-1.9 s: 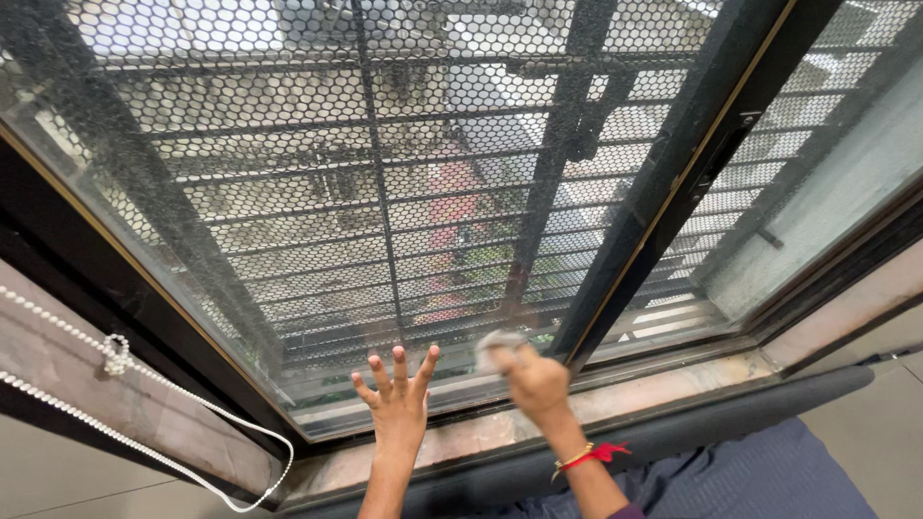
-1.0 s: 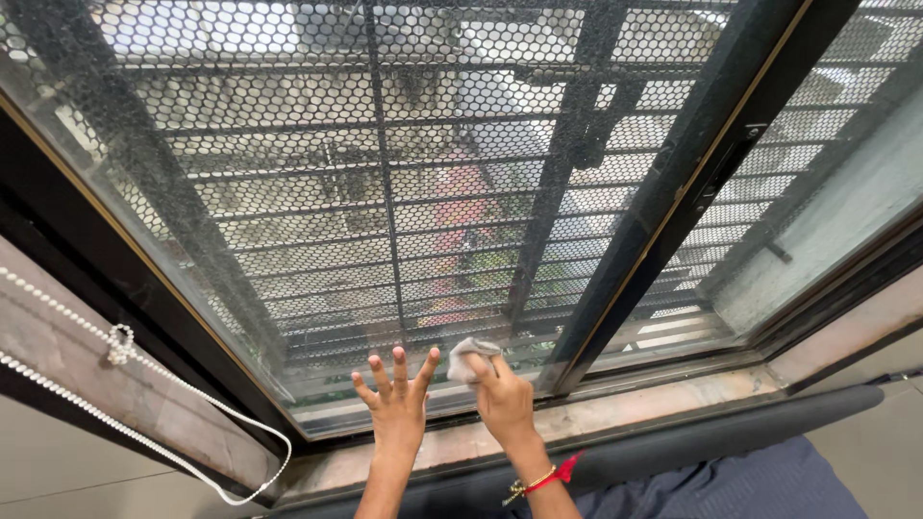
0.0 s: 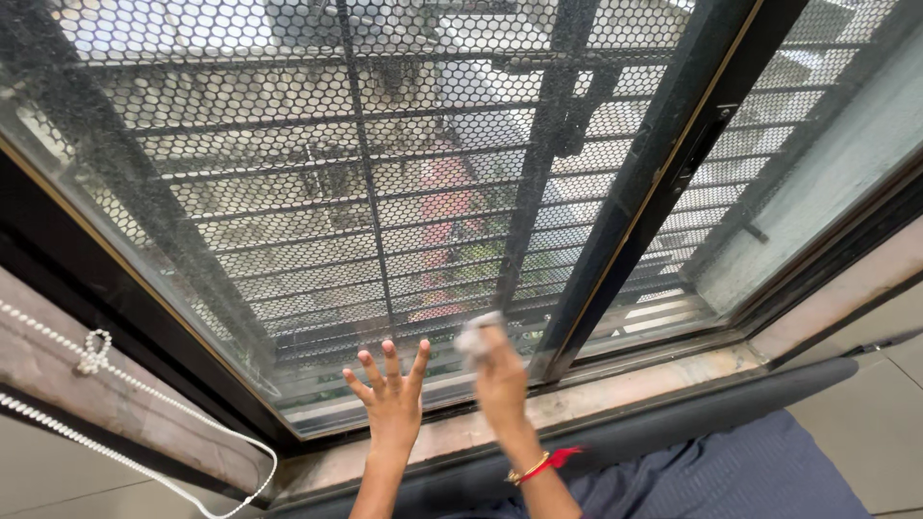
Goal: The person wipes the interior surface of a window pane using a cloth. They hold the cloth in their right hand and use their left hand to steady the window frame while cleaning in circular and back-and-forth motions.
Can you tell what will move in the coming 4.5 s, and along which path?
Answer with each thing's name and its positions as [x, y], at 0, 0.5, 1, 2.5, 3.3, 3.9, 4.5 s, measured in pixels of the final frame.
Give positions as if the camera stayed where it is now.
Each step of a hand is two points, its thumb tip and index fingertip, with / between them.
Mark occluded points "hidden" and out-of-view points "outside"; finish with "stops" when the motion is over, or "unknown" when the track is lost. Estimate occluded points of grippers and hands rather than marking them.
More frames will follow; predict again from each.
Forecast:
light grey cleaning cloth: [477, 337] [529, 320] [556, 315] [454, 344] [557, 327] [551, 344] [558, 323]
left hand: [405, 372]/[426, 343] [365, 390]/[323, 355] [369, 389]/[323, 351] [369, 388]/[331, 350] [376, 386]/[331, 350] [382, 381]/[333, 349] [384, 382]/[335, 350]
right hand: [480, 354]/[481, 323] [519, 327]/[542, 304] [554, 318]/[569, 302] [468, 355]/[464, 327] [553, 330]/[568, 314] [550, 345]/[552, 328] [556, 336]/[572, 314]

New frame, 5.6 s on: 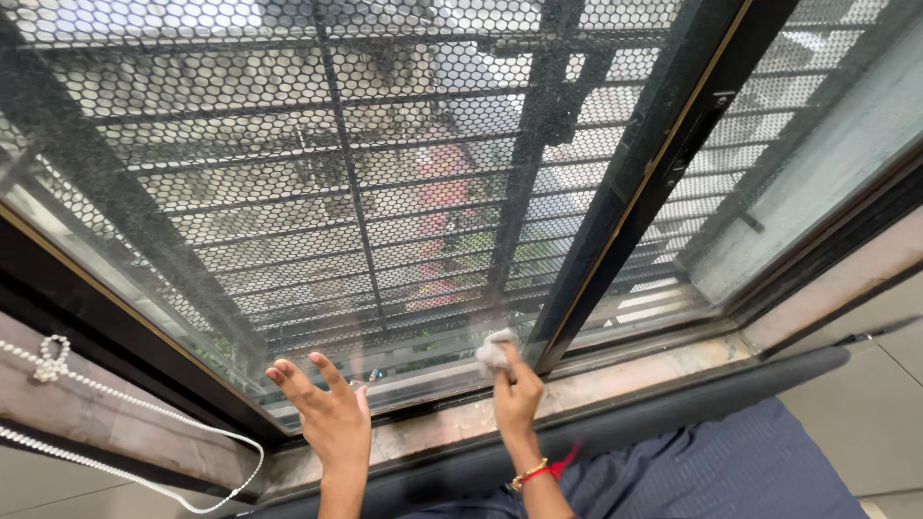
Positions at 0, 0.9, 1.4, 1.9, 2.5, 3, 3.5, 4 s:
light grey cleaning cloth: [496, 352] [480, 357] [451, 354] [454, 346] [540, 316] [538, 320] [530, 313] [452, 335]
left hand: [367, 381]/[311, 354] [365, 382]/[307, 359] [360, 379]/[311, 355] [340, 381]/[287, 360] [361, 378]/[317, 353] stops
right hand: [507, 362]/[509, 335] [493, 365]/[486, 346] [461, 373]/[461, 346] [469, 360]/[459, 335] [545, 330]/[546, 304] [542, 331]/[548, 307] [538, 330]/[538, 304] [475, 352]/[456, 327]

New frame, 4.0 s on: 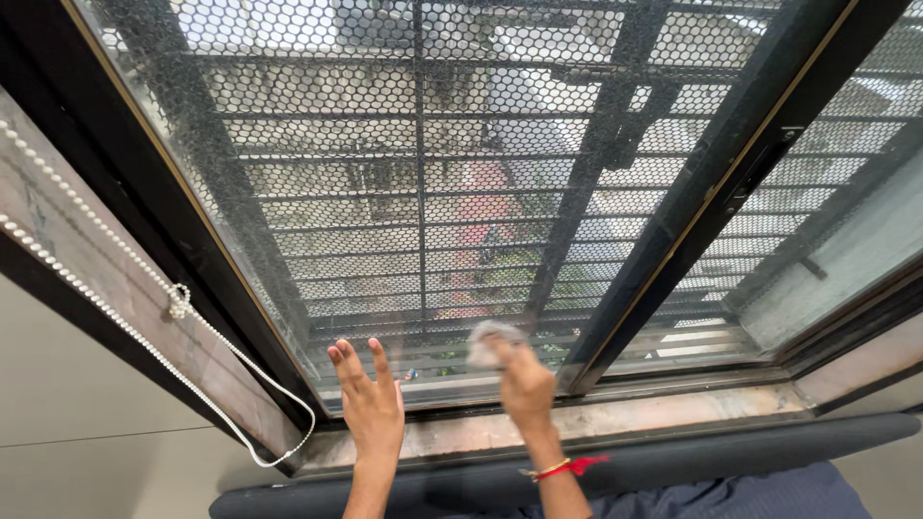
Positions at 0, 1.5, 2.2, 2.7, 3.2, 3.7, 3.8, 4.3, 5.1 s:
light grey cleaning cloth: [492, 343] [481, 343] [451, 356] [486, 340] [588, 341] [596, 338] [591, 346] [590, 352] [587, 342]
left hand: [398, 376]/[371, 340] [393, 374]/[370, 345] [392, 376]/[369, 346] [399, 378]/[373, 346] [426, 392]/[382, 344] [471, 387]/[470, 338] [476, 385]/[472, 337] [478, 376]/[472, 337] [491, 373]/[469, 340]
right hand: [511, 362]/[497, 335] [493, 361]/[485, 334] [471, 376]/[452, 352] [493, 360]/[483, 341] [574, 353]/[603, 331] [587, 358]/[598, 335] [591, 368]/[600, 341] [594, 363]/[591, 342] [585, 355]/[588, 329]

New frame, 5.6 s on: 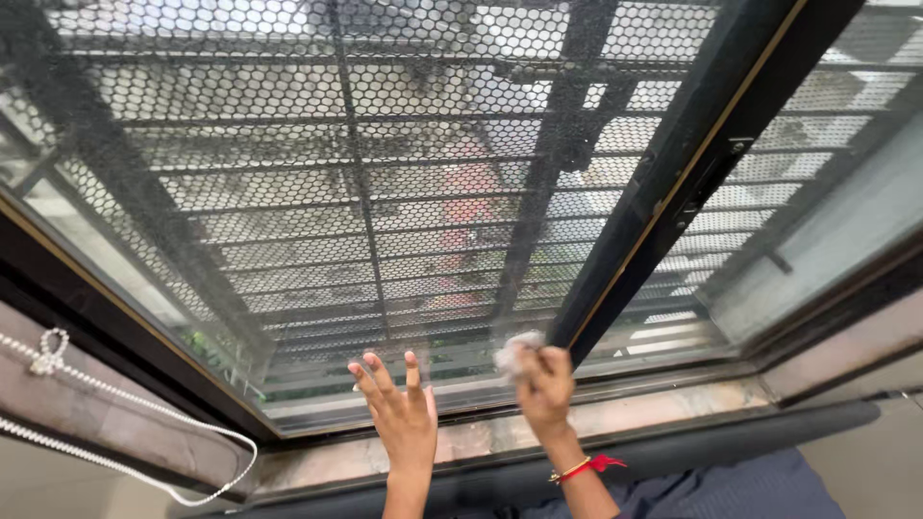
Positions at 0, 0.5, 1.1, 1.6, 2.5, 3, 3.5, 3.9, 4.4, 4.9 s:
light grey cleaning cloth: [518, 353] [511, 355] [522, 354] [553, 335] [577, 333] [585, 332] [573, 330] [583, 333] [576, 342] [542, 356]
left hand: [431, 385]/[410, 353] [436, 396]/[407, 360] [436, 402]/[413, 367] [435, 401]/[409, 363] [452, 388]/[436, 346] [448, 379]/[445, 341] [441, 375]/[442, 338] [444, 376]/[446, 340] [447, 378]/[446, 340] [445, 416]/[431, 388]
right hand: [522, 366]/[516, 348] [523, 374]/[511, 350] [530, 372]/[523, 346] [562, 356]/[562, 331] [581, 349]/[584, 328] [583, 346]/[588, 326] [573, 341]/[584, 321] [575, 344]/[589, 321] [576, 351]/[588, 327] [543, 370]/[552, 340]

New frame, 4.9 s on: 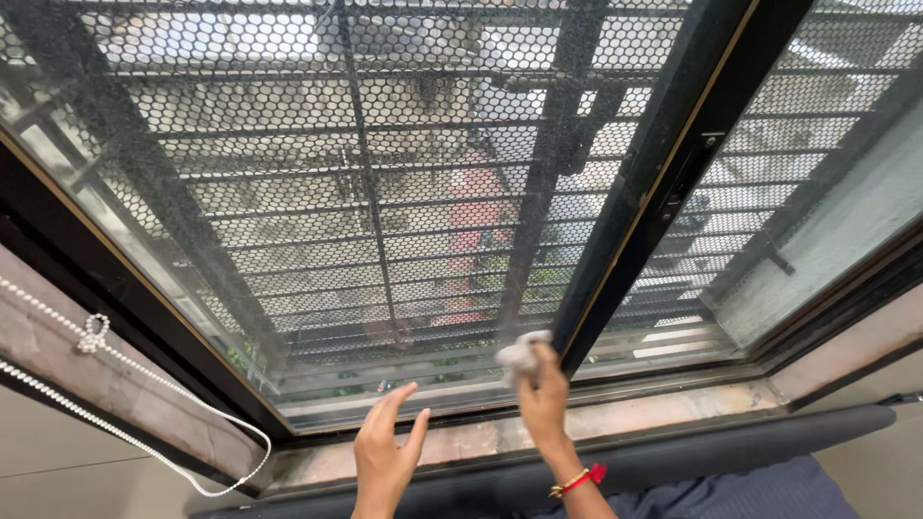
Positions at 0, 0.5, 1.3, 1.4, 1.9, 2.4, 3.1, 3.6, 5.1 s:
light grey cleaning cloth: [522, 355] [473, 369] [475, 362] [481, 356] [503, 357] [489, 354] [530, 330] [555, 326] [485, 349]
left hand: [426, 412]/[413, 386] [445, 437]/[434, 407] [478, 420]/[468, 395] [493, 411]/[484, 381] [485, 378]/[476, 355] [483, 367]/[480, 347] [513, 348]/[506, 329] [540, 343]/[542, 326] [474, 362]/[469, 351]
right hand: [524, 368]/[531, 339] [491, 380]/[485, 352] [476, 367]/[480, 351] [485, 359]/[502, 351] [504, 361]/[510, 352] [498, 357]/[503, 351] [542, 341]/[545, 330] [568, 341]/[575, 327] [496, 358]/[496, 348]

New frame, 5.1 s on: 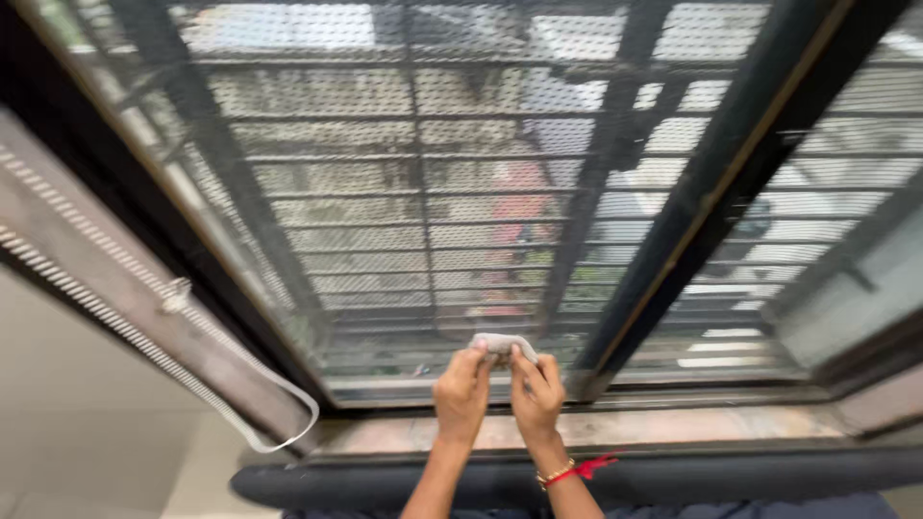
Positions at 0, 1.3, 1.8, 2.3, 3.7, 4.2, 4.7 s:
light grey cleaning cloth: [503, 347] [508, 346] [493, 360] [550, 348] [548, 342] [555, 337] [545, 332]
left hand: [492, 361]/[487, 348] [414, 381]/[378, 345] [406, 382]/[371, 337] [399, 380]/[370, 339] [443, 370]/[435, 340] stops
right hand: [514, 357]/[514, 347] [480, 369]/[506, 344] [500, 370]/[502, 350] [556, 357]/[558, 339] [548, 358]/[547, 341] [556, 354]/[555, 337] [542, 352]/[541, 333]

